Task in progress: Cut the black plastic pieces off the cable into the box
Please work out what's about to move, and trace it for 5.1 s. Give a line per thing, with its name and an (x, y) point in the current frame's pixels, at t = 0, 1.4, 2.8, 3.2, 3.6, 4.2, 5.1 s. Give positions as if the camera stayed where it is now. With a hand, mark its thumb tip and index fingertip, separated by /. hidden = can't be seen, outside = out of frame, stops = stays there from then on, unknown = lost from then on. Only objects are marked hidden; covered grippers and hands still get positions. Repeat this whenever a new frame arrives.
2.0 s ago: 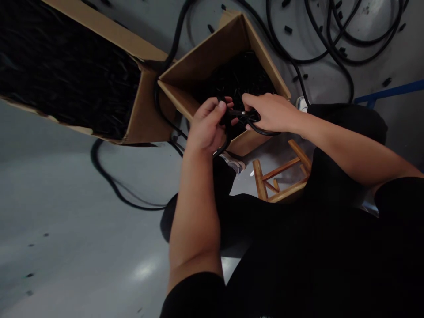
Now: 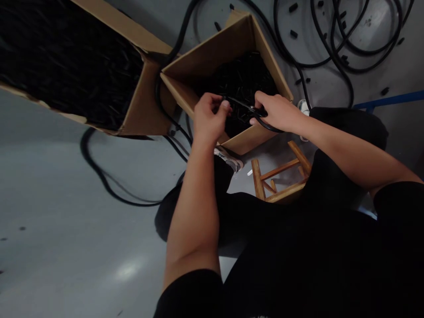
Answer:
long black corrugated tube: (219, 104) (232, 109) hidden (237, 115) (243, 115) (217, 98) (242, 109)
left hand: (230, 100)/(222, 103) (238, 107)/(236, 111) unknown
right hand: (254, 121)/(255, 110) (249, 124)/(257, 112) (249, 121)/(256, 109) (242, 123)/(259, 112) (243, 127)/(260, 110) unknown

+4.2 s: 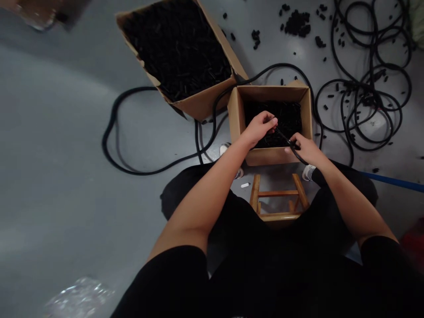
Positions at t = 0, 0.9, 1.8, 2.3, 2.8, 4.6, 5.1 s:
long black corrugated tube: (269, 124) (282, 137) (275, 141) (277, 140) (276, 138) hidden hidden
left hand: (275, 121)/(273, 121) (285, 132)/(284, 139) (284, 132)/(283, 141) (284, 132)/(284, 142) (281, 132)/(283, 138) unknown

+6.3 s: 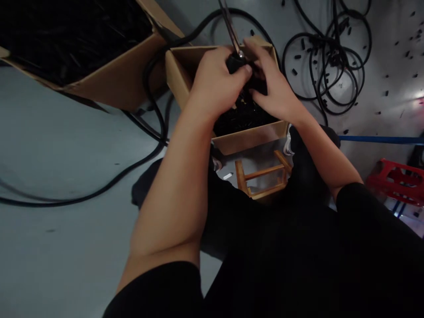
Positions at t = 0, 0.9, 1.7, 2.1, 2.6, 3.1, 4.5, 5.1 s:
black scissors: (240, 55) (266, 103) (261, 109) (261, 114) (258, 109) (258, 109) stops
long black corrugated tube: (231, 67) (213, 88) (233, 100) (240, 104) (245, 104) (234, 110) (234, 108) (237, 112)
left hand: (245, 69)/(249, 59) (232, 96)/(218, 77) (248, 102)/(233, 96) (256, 106)/(244, 106) (254, 95)/(244, 110) (246, 95)/(236, 110) (249, 93)/(239, 111) (250, 110)/(245, 117)
right hand: (256, 79)/(243, 45) (261, 116)/(259, 98) (258, 121)/(258, 112) (255, 121)/(255, 112) (254, 120)/(253, 111) (252, 117)/(252, 111) (252, 122)/(261, 110) (252, 124)/(260, 113)

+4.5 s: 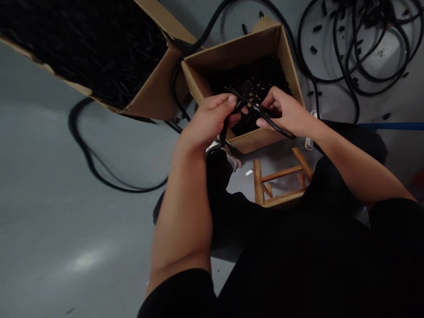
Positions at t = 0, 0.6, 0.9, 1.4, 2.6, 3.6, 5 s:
black scissors: (260, 110) (259, 112) (263, 111) (261, 109) (257, 95) (254, 89) (255, 101)
long black corrugated tube: (231, 112) (235, 116) (227, 101) (225, 92) (211, 91) (231, 88) hidden
left hand: (244, 92)/(239, 114) (249, 112)/(245, 120) (230, 85)/(224, 92) (234, 82)/(231, 94) (213, 78)/(207, 83) (241, 81)/(236, 91) unknown
right hand: (253, 125)/(263, 109) (255, 127)/(264, 112) (261, 126)/(269, 110) (259, 125)/(268, 109) (243, 109)/(262, 95) (241, 105)/(261, 93) (244, 114)/(262, 101)

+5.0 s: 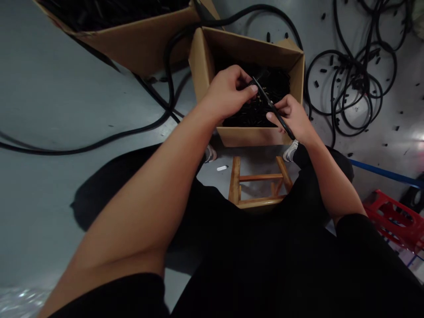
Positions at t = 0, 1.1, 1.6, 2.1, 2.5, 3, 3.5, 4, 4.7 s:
black scissors: (272, 106) (274, 110) (281, 110) (275, 118) (277, 110) (282, 107) (279, 106) (281, 105) (276, 115)
long black corrugated tube: hidden (256, 105) (246, 96) (253, 100) (256, 92) (265, 95) (258, 95) (259, 99) (253, 98)
right hand: (261, 113)/(275, 109) (260, 122)/(277, 112) (270, 125)/(284, 114) (266, 130)/(277, 117) (266, 117)/(279, 114) (270, 112)/(282, 110) (266, 118)/(286, 112) (268, 117)/(284, 112) (264, 128)/(281, 115)

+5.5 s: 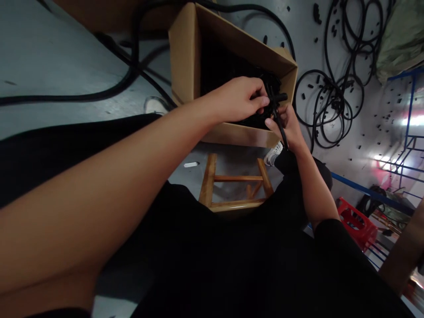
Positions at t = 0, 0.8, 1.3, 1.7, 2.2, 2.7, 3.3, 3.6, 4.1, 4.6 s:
long black corrugated tube: (262, 99) (256, 106) (244, 93) (252, 93) (264, 98) (256, 98) (253, 104) (252, 107) (241, 91) (251, 92)
left hand: (266, 103)/(264, 106) (282, 99)/(256, 114) (253, 81)/(253, 86) (258, 86)/(255, 95) (265, 99)/(265, 107) (260, 95)/(253, 106) (286, 105)/(263, 111) (280, 107)/(261, 115) (258, 81)/(252, 90) (263, 89)/(256, 100)
right hand: (259, 120)/(277, 116) (260, 124)/(278, 118) (259, 128)/(274, 121) (259, 123)/(275, 121) (261, 116)/(275, 115) (259, 118)/(276, 119) (265, 127)/(282, 122) (262, 128)/(277, 122) (262, 127)/(277, 122) (260, 120)/(277, 120)

